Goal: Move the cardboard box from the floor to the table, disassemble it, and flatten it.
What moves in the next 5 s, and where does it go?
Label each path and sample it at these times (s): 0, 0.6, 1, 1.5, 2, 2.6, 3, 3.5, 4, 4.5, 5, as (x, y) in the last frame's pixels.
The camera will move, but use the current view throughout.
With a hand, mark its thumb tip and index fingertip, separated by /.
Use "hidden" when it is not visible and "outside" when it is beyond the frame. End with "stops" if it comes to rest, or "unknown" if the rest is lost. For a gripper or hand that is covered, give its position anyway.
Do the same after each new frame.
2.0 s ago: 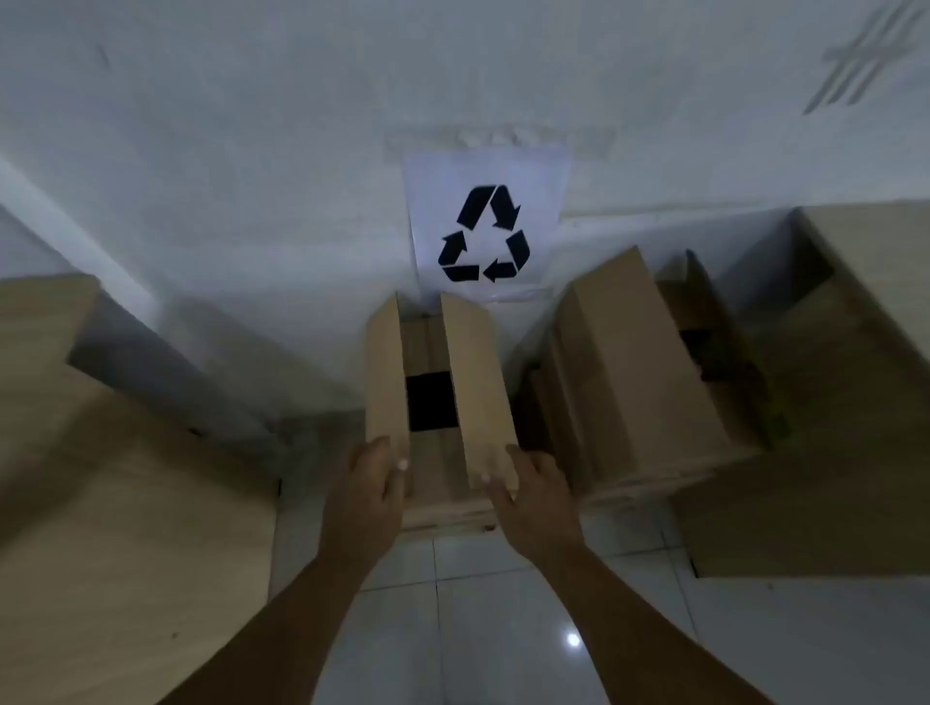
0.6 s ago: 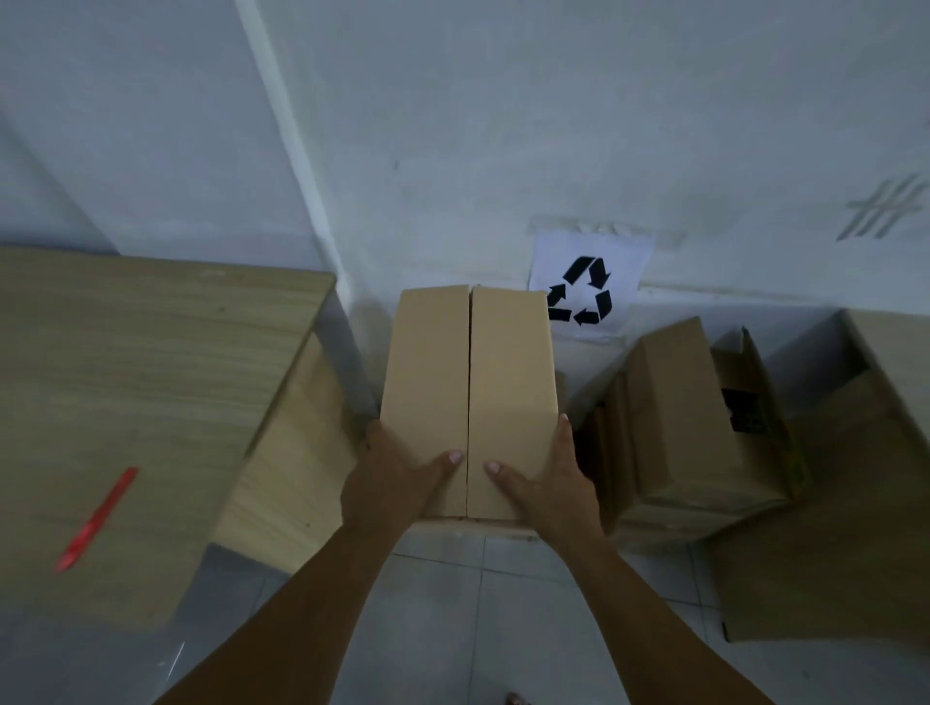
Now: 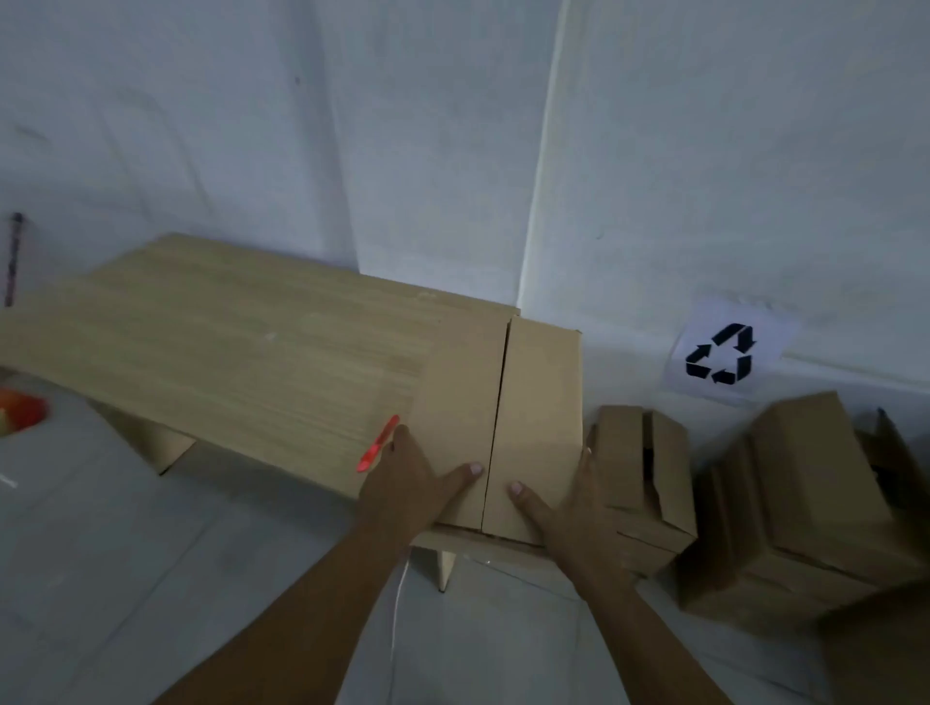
brown cardboard box marked PICO: (497, 429) (329, 338) (304, 319) (294, 313) (294, 294) (248, 279) (219, 263) (246, 278) (277, 299) (286, 309) (281, 306)
red utility knife: (378, 443) (378, 443) (378, 443) (378, 443) (378, 443) (378, 443) (378, 443) (378, 443) (378, 443) (381, 432) (305, 365)
left hand: (481, 461)/(401, 424) (308, 354)/(256, 348) (287, 327)/(259, 320) (278, 338)/(268, 314) (272, 310)/(279, 310) (214, 287)/(234, 308) (219, 276)/(241, 253) (204, 281)/(215, 269) (224, 328)/(236, 312) stops
right hand: (506, 477)/(585, 441) (338, 367)/(408, 348) (302, 340)/(372, 335) (279, 338)/(332, 355) (312, 295)/(298, 286) (236, 278)/(278, 280) (257, 282)/(255, 288) (256, 328)/(291, 339) (272, 344)/(313, 341) (351, 445)/(377, 409) (280, 359)/(282, 368)

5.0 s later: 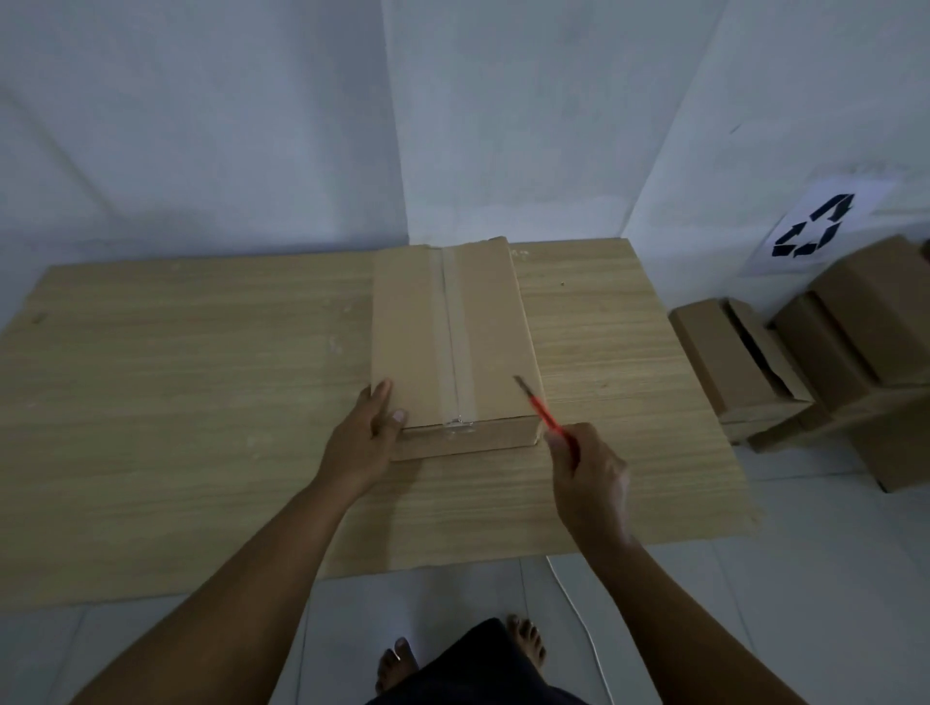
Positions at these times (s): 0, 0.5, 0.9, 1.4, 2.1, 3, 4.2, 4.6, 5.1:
red utility knife: (549, 419) (488, 460) (483, 456) (474, 442) (530, 443) (460, 260) (444, 254) (450, 285) (471, 410)
left hand: (400, 411)/(385, 377) (398, 411)/(385, 377) (405, 414)/(370, 377) (409, 413)/(402, 378) (412, 415)/(404, 379) (421, 352)/(411, 335) (420, 355)/(410, 329) (415, 352)/(409, 327) (412, 349)/(407, 332)
right hand: (555, 433)/(556, 441) (491, 475)/(501, 476) (487, 466)/(497, 467) (488, 456)/(477, 430) (546, 473)/(538, 449) (471, 277)/(464, 250) (449, 266)/(448, 256) (456, 300)/(458, 301) (474, 417)/(468, 406)

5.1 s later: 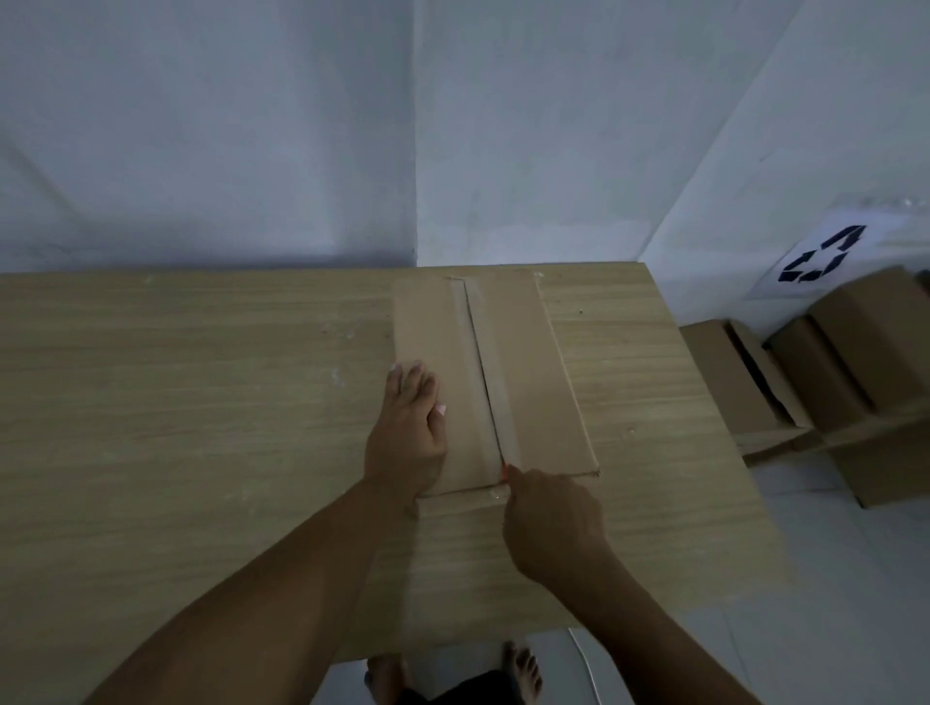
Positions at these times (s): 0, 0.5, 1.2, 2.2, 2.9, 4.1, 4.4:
brown cardboard box marked PICO: (487, 390) (482, 399) (484, 401) (483, 387) (492, 412) stops
red utility knife: (506, 472) (557, 489) (516, 258) (475, 266) (496, 278) (503, 286) (520, 292)
left hand: (437, 400)/(428, 375) (436, 414)/(423, 389) (421, 326)/(407, 297) (427, 287)/(426, 293) (435, 300)/(437, 303) (439, 303)/(441, 306) (444, 306)/(446, 309)
right hand: (515, 489)/(504, 469) (561, 513)/(552, 463) (546, 263)/(524, 261) (487, 265)/(468, 273) (497, 273)/(481, 283) (512, 282)/(493, 290) (533, 291)/(514, 297)

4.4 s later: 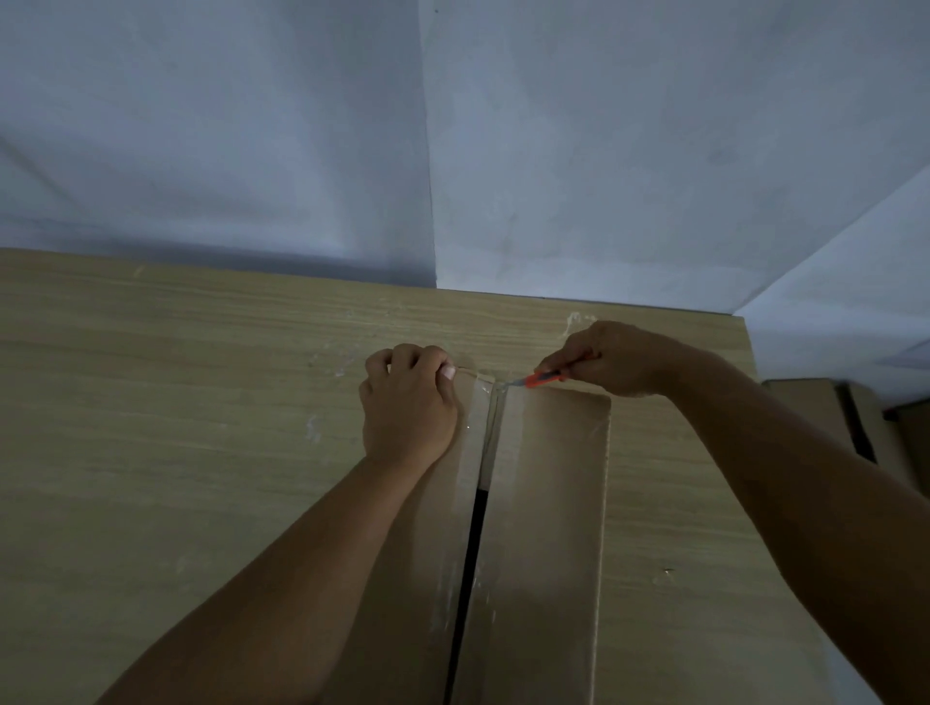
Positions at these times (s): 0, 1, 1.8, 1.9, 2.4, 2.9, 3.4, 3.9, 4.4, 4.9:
brown cardboard box marked PICO: (477, 541) (459, 547) (453, 623) (449, 625) (457, 614) (459, 614) (464, 626) (501, 613) (456, 628) (465, 565)
red utility knife: (539, 379) (635, 425) outside outside outside stops
left hand: (439, 374)/(442, 376) (430, 378)/(411, 352) outside/(375, 627) outside/(374, 632) outside/(386, 647) outside/(385, 653) (420, 680)/(407, 606) outside/(410, 625) (231, 674)/(236, 624) (295, 618)/(289, 562)
right hand: (564, 367)/(536, 371) (638, 457)/(649, 406) outside outside outside/(504, 679) (462, 702)/(515, 630) outside/(614, 637) outside/(621, 667) outside/(576, 631) outside/(514, 569)

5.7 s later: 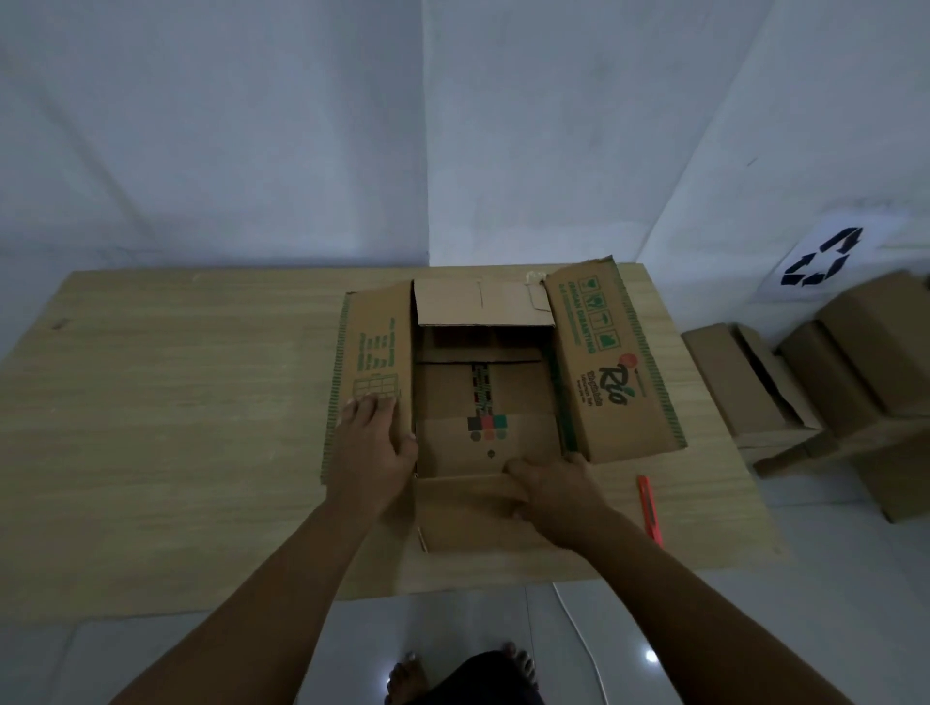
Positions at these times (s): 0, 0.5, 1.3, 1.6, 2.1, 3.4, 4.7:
brown cardboard box marked PICO: (488, 400) (490, 397) (489, 386) (489, 387) (484, 374) (428, 352) (471, 377)
left hand: (407, 433)/(386, 406) (419, 389)/(392, 349) (413, 390)/(391, 354) (420, 385)/(391, 353) (336, 402)/(328, 377) (400, 406)/(408, 378) (458, 406)/(475, 386)
right hand: (513, 515)/(507, 469) (513, 339)/(516, 317) (490, 309)/(514, 258) (492, 320)/(509, 276) (457, 366)/(479, 329) (452, 378)/(573, 341) (557, 347)/(534, 335)

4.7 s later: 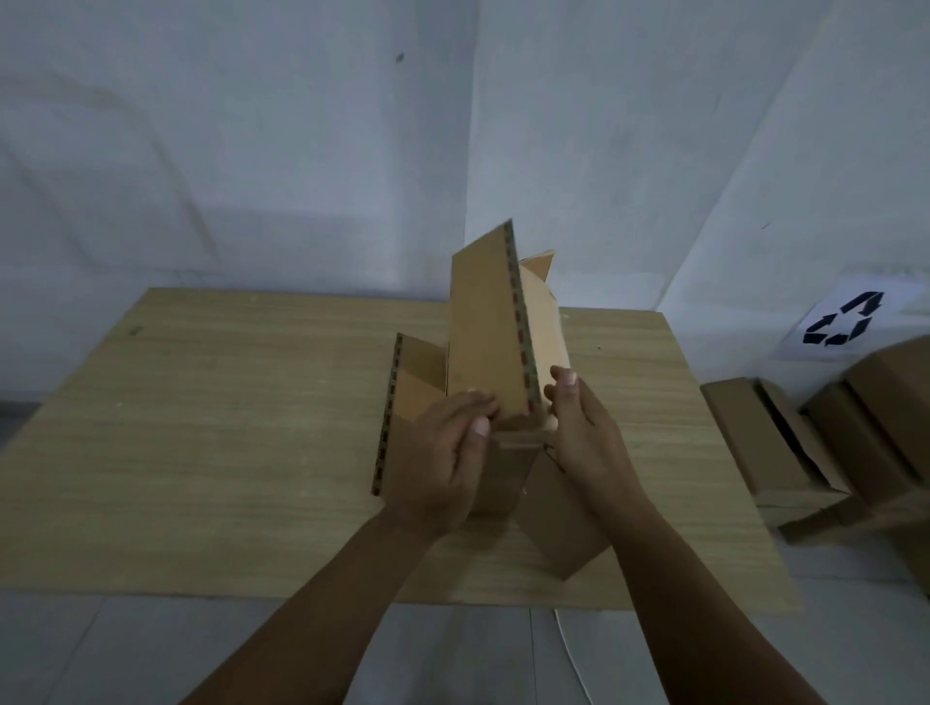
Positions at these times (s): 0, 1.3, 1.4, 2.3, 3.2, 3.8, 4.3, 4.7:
brown cardboard box marked PICO: (494, 392) (501, 379) (498, 384) (487, 362) (472, 378) (466, 438) (460, 456) (393, 457)
left hand: (481, 414)/(496, 401) (382, 420)/(372, 404) (395, 381)/(382, 354) (429, 246)/(412, 243) (420, 365)/(406, 376) (395, 424)/(381, 434) (365, 469)/(351, 465) (293, 485)/(275, 466)
right hand: (571, 370)/(551, 361) (468, 390)/(502, 378) (469, 400)/(501, 385) (471, 407)/(498, 386) (538, 415)/(543, 391) (518, 469)/(538, 440) (549, 482)/(561, 473) (489, 481)/(499, 449)

